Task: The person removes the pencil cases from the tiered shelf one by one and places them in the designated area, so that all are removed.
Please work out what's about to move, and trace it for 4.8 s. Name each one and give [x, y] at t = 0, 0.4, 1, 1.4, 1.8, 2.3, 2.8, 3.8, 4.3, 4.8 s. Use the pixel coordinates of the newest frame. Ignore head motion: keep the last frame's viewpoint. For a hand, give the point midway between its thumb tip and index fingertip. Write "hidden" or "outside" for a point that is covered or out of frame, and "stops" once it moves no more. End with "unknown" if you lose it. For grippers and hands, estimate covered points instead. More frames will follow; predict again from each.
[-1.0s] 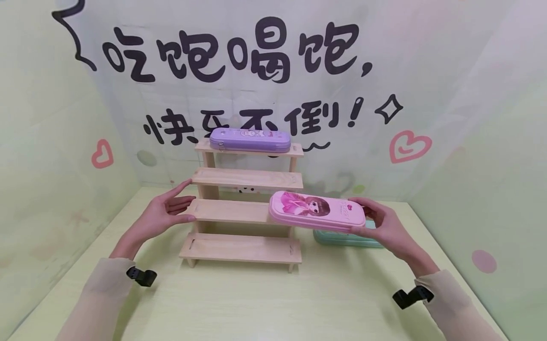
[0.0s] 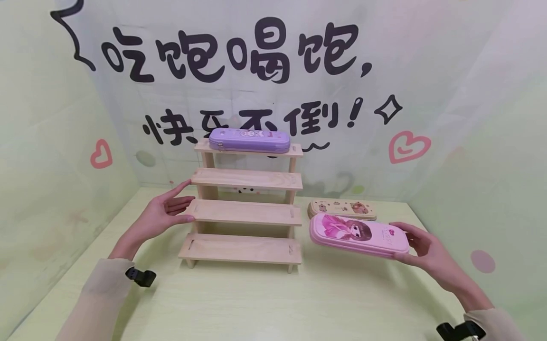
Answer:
pink pencil case with girl picture: [359, 236] [368, 252] [366, 262] [364, 260] stops
right hand: [395, 241] [403, 254] [401, 262] [398, 260] [395, 259] [395, 258] [394, 257] [395, 258] [395, 258] [400, 250]

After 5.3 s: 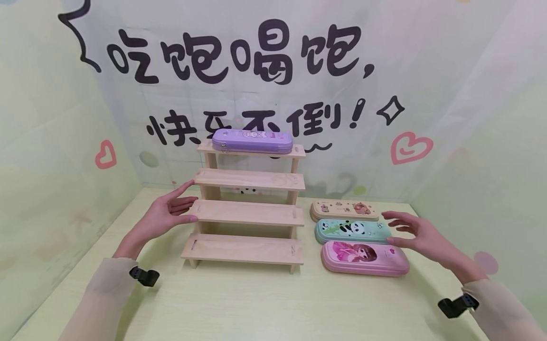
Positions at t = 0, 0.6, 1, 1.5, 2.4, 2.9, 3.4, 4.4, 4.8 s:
right hand: [387, 228] [350, 197] [330, 179] [311, 160] [289, 143] [283, 140] stops

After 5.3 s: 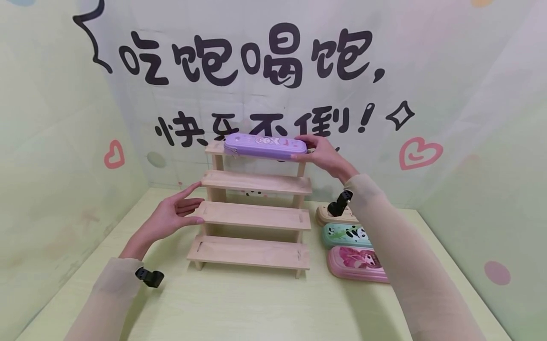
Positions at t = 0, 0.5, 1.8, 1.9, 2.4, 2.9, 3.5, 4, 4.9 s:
purple pencil case: [266, 147] [269, 149] [287, 169] [288, 172] [292, 188] [305, 207] [331, 233] [351, 254] [389, 296]
right hand: [294, 148] [299, 149] [319, 171] [320, 173] [325, 190] [340, 211] [368, 238] [390, 259] [430, 300]

